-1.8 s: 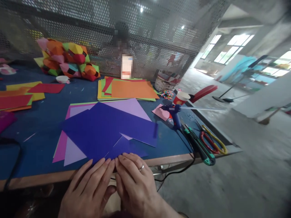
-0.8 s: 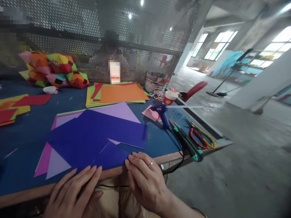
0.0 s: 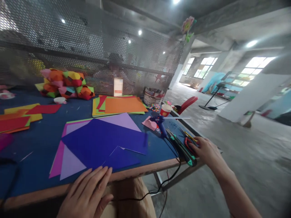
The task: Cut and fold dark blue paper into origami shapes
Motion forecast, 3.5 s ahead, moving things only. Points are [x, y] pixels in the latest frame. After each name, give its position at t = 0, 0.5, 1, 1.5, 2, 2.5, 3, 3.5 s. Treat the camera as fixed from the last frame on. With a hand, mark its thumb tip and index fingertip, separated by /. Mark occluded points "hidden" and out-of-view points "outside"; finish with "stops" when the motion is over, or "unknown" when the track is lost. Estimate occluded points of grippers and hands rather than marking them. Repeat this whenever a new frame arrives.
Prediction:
dark blue folded paper sheet: [99, 149] [97, 149] [93, 149] [88, 145] [95, 151] [95, 150] [90, 149] [88, 146]
red and yellow scissors: [190, 141] [167, 146] [115, 156] [108, 153] [138, 151] [143, 151] [108, 154] [100, 157]
left hand: [110, 193]/[112, 171] [100, 191]/[106, 174] [93, 185]/[102, 177] [95, 184]/[100, 181] [96, 188]/[104, 177] [97, 187]/[104, 174] [88, 191]/[95, 173] [85, 188]/[89, 182]

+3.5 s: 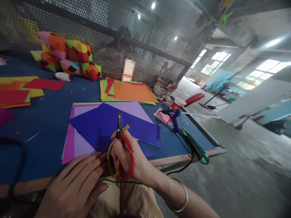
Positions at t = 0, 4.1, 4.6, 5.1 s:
dark blue folded paper sheet: [104, 134] [84, 143] stops
red and yellow scissors: [121, 149] [203, 142] stops
left hand: [103, 179]/[105, 171] [123, 74]/[120, 71] [123, 75]/[120, 73] [128, 95]/[125, 92]

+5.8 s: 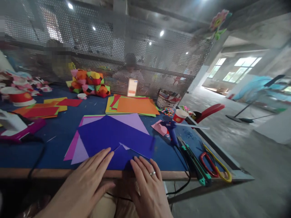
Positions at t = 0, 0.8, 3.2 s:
dark blue folded paper sheet: [109, 147] [127, 159] [117, 171]
left hand: [112, 182]/[116, 153] [97, 169]/[113, 161] unknown
right hand: [133, 176]/[130, 163] [127, 171]/[119, 163] [125, 148]/[128, 141]

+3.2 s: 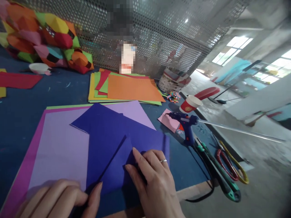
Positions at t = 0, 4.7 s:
dark blue folded paper sheet: [111, 159] [112, 151]
red and yellow scissors: [228, 159] [121, 205]
right hand: [128, 163]/[130, 148] [102, 171]/[111, 172]

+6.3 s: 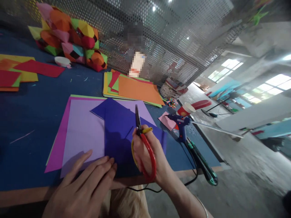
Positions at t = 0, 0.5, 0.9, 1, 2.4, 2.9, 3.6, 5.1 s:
dark blue folded paper sheet: [122, 144] [121, 143] [114, 142] [113, 142] [116, 149] [121, 144] hidden [119, 153]
red and yellow scissors: [143, 147] [151, 145] [127, 152] [124, 151] hidden [116, 149] [154, 146] [161, 144]
green and black utility knife: [202, 162] [202, 162] [202, 162] [202, 162] hidden hidden hidden [168, 196]
left hand: [99, 184]/[116, 169] [90, 179]/[107, 164] [88, 180]/[106, 167] [91, 178]/[105, 165] [84, 152]/[105, 128] [87, 159]/[109, 142] unknown
right hand: [135, 127]/[132, 140] [138, 128]/[141, 138] [114, 132]/[117, 145] [112, 132]/[116, 148] unknown

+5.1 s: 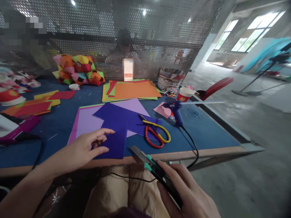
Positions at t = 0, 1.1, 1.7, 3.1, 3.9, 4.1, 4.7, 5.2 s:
green and black utility knife: [156, 171] [147, 168] [145, 170] [136, 177] [134, 168] [133, 167] [127, 170] [123, 171]
left hand: [110, 146]/[113, 134] [123, 144]/[135, 135] [125, 142]/[136, 134] unknown
right hand: [161, 180]/[153, 162] [157, 179]/[146, 158] [153, 183]/[145, 161] [143, 191]/[138, 166] [140, 175]/[135, 157] [141, 179]/[135, 159] [137, 184]/[130, 161] [131, 185]/[125, 161]

